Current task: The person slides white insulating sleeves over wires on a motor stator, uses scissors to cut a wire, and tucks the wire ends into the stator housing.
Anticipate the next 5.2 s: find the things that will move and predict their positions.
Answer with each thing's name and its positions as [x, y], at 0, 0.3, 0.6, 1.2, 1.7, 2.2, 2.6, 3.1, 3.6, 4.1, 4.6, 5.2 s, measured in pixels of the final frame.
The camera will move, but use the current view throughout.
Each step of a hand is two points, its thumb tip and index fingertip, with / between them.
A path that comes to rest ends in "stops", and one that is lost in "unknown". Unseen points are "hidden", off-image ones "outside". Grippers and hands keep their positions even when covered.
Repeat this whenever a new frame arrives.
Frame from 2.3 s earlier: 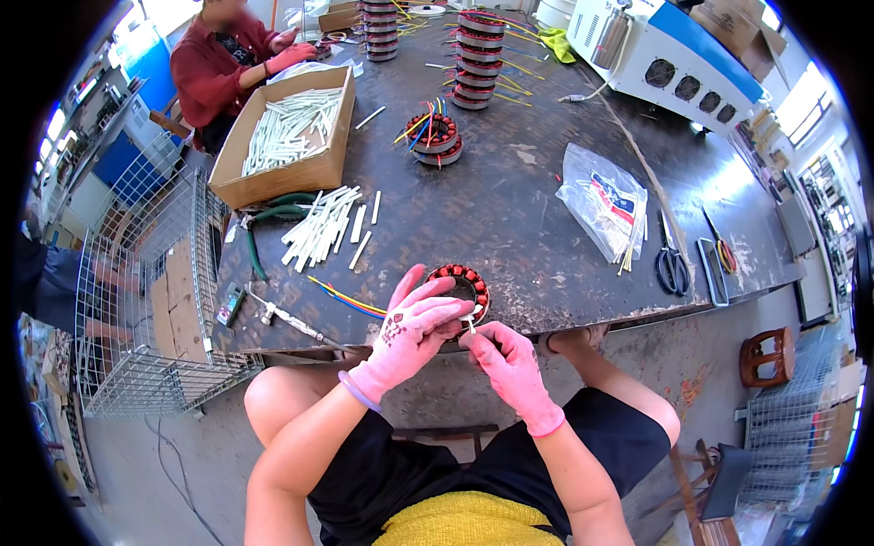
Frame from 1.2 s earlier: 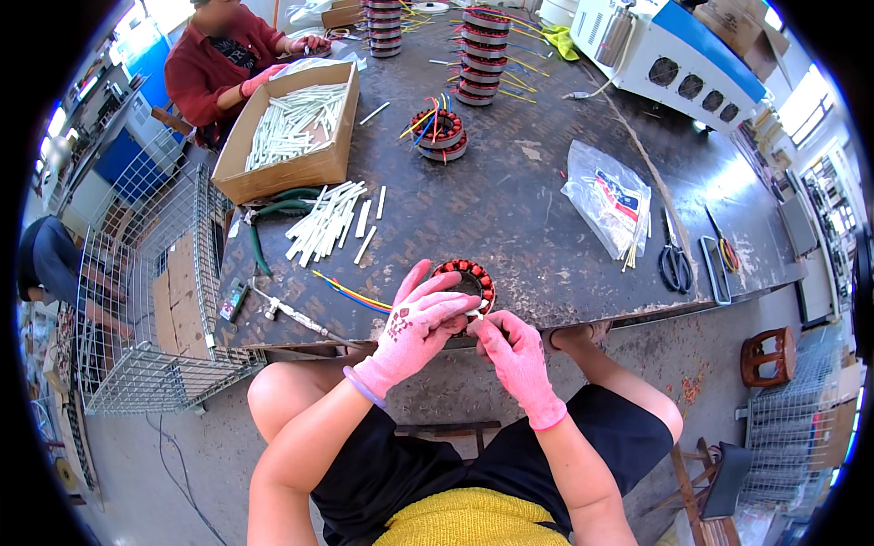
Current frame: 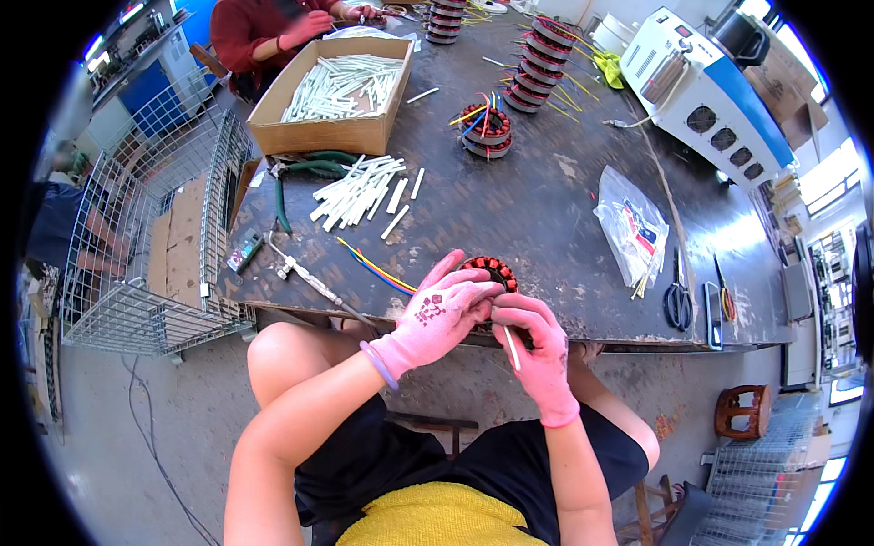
motor stator with red coils and coloured leads: [485, 287] [485, 287] [488, 285] [527, 314] [527, 314] [527, 314] [507, 290] [492, 286] [500, 288] stops
white cable tie: [512, 347] [497, 322] [501, 252] [562, 335] [562, 335] [562, 335] [562, 335] [544, 331] [560, 325] stops
white cable tie: hidden hidden hidden hidden hidden hidden [639, 281] [623, 302] [627, 311] [585, 383] [573, 375] [509, 359]
left hand: [484, 308]/[497, 289] [483, 313]/[491, 299] [486, 313]/[487, 301] [715, 183]/[705, 183] [692, 283]/[701, 272] [528, 243]/[544, 219] [461, 330]/[488, 277] [452, 321]/[473, 298] [466, 323]/[482, 301] [465, 320]/[482, 299] [472, 322]/[487, 298] [472, 313]/[488, 298]
right hand: [499, 323]/[499, 304] [510, 328]/[508, 328] [496, 259]/[497, 265] [377, 389]/[386, 384] [593, 536]/[564, 515] [703, 334]/[682, 320] [625, 312]/[626, 297] [595, 349]/[608, 324] [600, 354]/[606, 341] [600, 373]/[601, 363] [580, 394]/[580, 378] [498, 421]/[509, 405]

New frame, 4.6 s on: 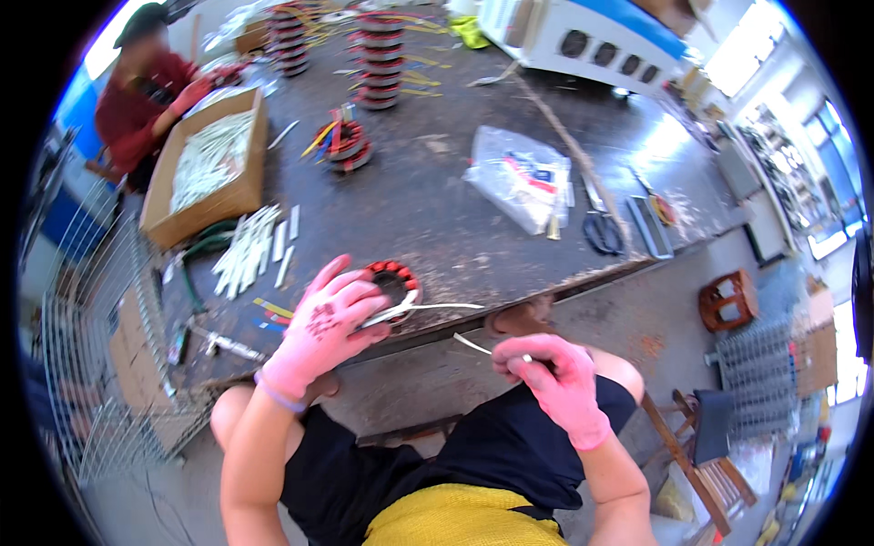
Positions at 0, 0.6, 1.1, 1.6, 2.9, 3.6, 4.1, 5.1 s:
white cable tie: [447, 304] [448, 306] [449, 307] [449, 307] [451, 309] [445, 277] [398, 261] [471, 290]
white cable tie: [488, 351] [418, 357] [417, 359] [414, 360] [402, 326] [402, 320] [402, 325] [409, 310]
left hand: [383, 332]/[387, 305] [380, 323]/[386, 305] [380, 321]/[383, 307] [378, 319]/[382, 307] [383, 326]/[397, 308] [397, 316]/[397, 301] [401, 318]/[399, 304] [402, 321]/[402, 293]
right hand: [507, 365]/[500, 350] [439, 418]/[439, 400] [433, 425]/[433, 406] [428, 410]/[427, 396] [403, 338]/[394, 340] [409, 319]/[410, 301] [408, 304]/[408, 299] [420, 316]/[412, 298]

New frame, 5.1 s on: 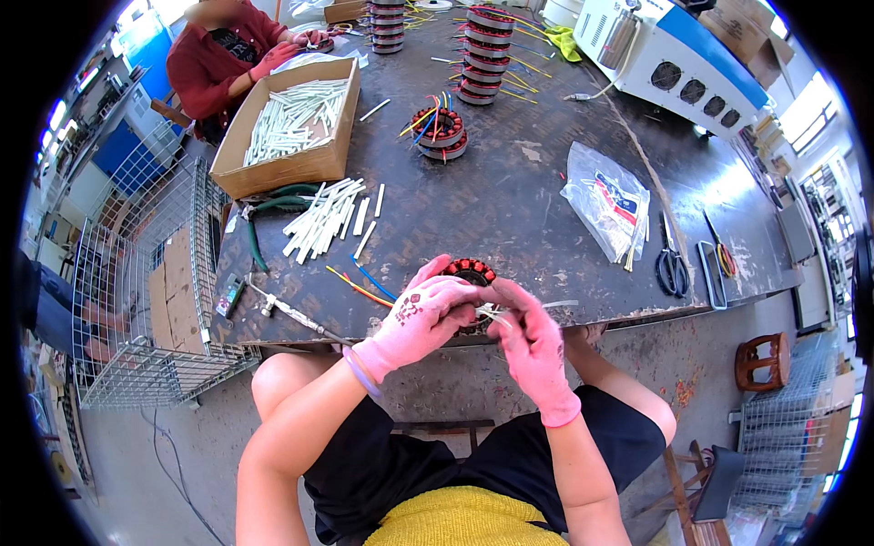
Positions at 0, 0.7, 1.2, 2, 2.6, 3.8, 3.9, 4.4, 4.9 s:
motor stator with red coils and coloured leads: [466, 289] [462, 295] [459, 298] [470, 292] [476, 293] [508, 290] [508, 290] [508, 290] [478, 293]
white cable tie: [549, 306] [463, 249] [516, 320] [509, 335] [517, 340] [574, 327] [574, 327] [574, 327] [511, 347]
white cable tie: [488, 314] [451, 270] [460, 350] [445, 350] [455, 353] [504, 350] [504, 350] [504, 350] [449, 358]
white cable tie: hidden hidden [634, 248] [613, 282] [565, 362] [549, 401] [569, 442] [565, 363] [537, 350]
left hand: [472, 322]/[479, 295] [454, 335]/[465, 309] [455, 341]/[460, 317] [445, 329]/[464, 307] [466, 340]/[478, 310] [520, 388]/[534, 333] [544, 418]/[569, 384] [444, 292]/[451, 249] [466, 343]/[475, 309]
right hand: [495, 322]/[491, 302] [457, 289]/[455, 281] [620, 274]/[622, 266] [595, 334]/[595, 319] [591, 371]/[588, 356] [556, 388]/[534, 400] [564, 413]/[539, 428] [569, 376]/[566, 366] [541, 360]/[534, 353]

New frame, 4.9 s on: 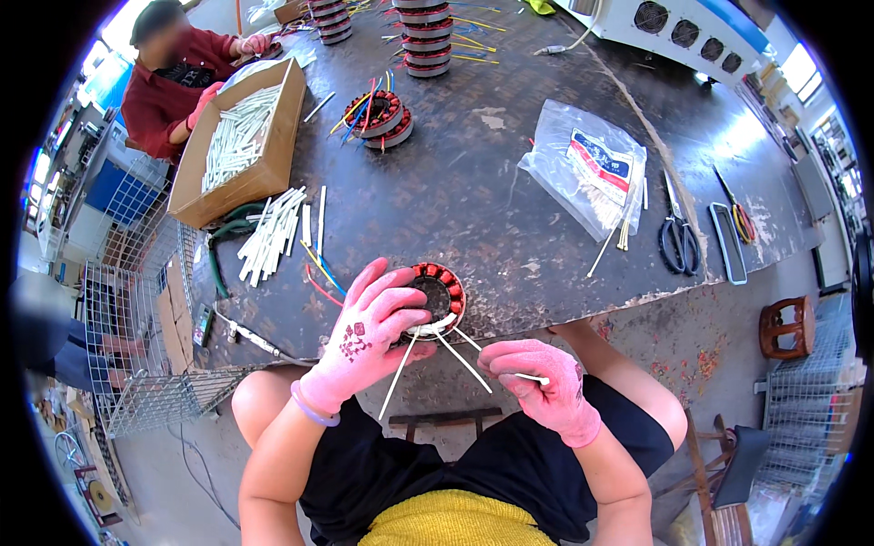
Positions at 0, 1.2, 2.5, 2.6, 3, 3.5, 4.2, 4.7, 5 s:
white cable tie: [500, 362] [485, 341] [462, 381] [462, 381] [462, 381] [462, 381] [450, 350] [443, 340] [436, 342]
right hand: [500, 376]/[494, 367] [487, 360]/[479, 348] [283, 499]/[197, 477] unknown

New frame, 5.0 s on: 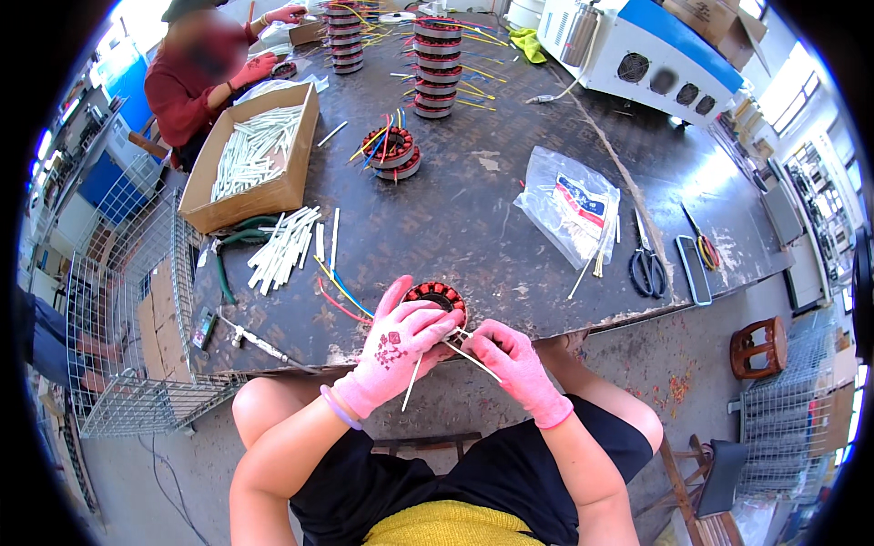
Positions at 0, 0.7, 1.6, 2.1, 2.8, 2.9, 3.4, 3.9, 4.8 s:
white cable tie: [472, 360] [472, 360] [472, 360] [461, 331] [448, 298] [489, 338] [489, 335] [475, 352] [480, 370]
white cable tie: [411, 382] [414, 382] [414, 382] [416, 375] [419, 379] [419, 373] [424, 390] stops
white cable tie: [462, 333] [459, 334] [459, 333] [468, 329] [483, 322] [456, 348] [452, 326] [442, 331] hidden
left hand: [448, 353]/[463, 316] [449, 353]/[465, 314] [449, 350]/[466, 318] [455, 344]/[454, 321] [460, 335]/[459, 317] [456, 350]/[456, 309] [456, 349]/[446, 331] [457, 351]/[448, 332] [442, 360]/[449, 333]
right hand: [470, 342]/[467, 350] [470, 340]/[465, 349] [458, 335]/[469, 353] [465, 331]/[461, 314] [499, 295]/[490, 284] [487, 321]/[479, 298] [473, 329]/[462, 319] [468, 316]/[465, 314] [633, 267]/[652, 270]

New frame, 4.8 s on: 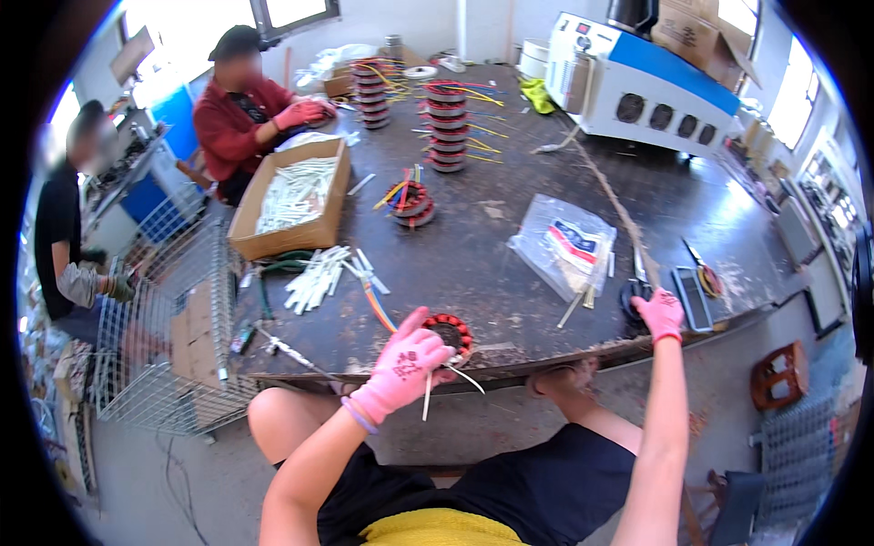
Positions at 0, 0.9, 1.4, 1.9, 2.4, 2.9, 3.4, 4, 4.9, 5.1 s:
white cable tie: [467, 378] [406, 358] [406, 358] [406, 358] [406, 358] [406, 358] [396, 357] [372, 354] [357, 326] [356, 327]
white cable tie: [426, 396] [383, 332] [383, 332] [383, 332] [383, 332] [383, 332] [383, 332] [383, 332] [374, 330] [374, 331]
white cable tie: hidden [439, 360] [439, 360] [439, 360] [429, 364] [427, 365] [373, 356] [367, 359] [362, 330] [362, 331]
large black-handled scissors: [638, 287] [573, 340] [548, 365] [501, 422] [474, 413] [471, 411] [464, 421] [451, 408] [423, 400] [422, 395]
left hand: [446, 379]/[451, 355] [406, 278]/[397, 267] [334, 298]/[333, 286] [453, 417]/[439, 390] [410, 376]/[422, 376] [409, 374]/[419, 373] [396, 351]/[406, 350] [390, 351]/[404, 359] [380, 320]/[395, 329] [380, 321]/[397, 332]
right hand: [633, 300]/[654, 301] [563, 369]/[545, 361] [520, 405]/[519, 390] [506, 434]/[490, 456] [478, 417]/[473, 449] [468, 418]/[473, 440] [469, 433]/[464, 458] [450, 415]/[450, 442] [426, 402]/[408, 432] [425, 392]/[406, 424]

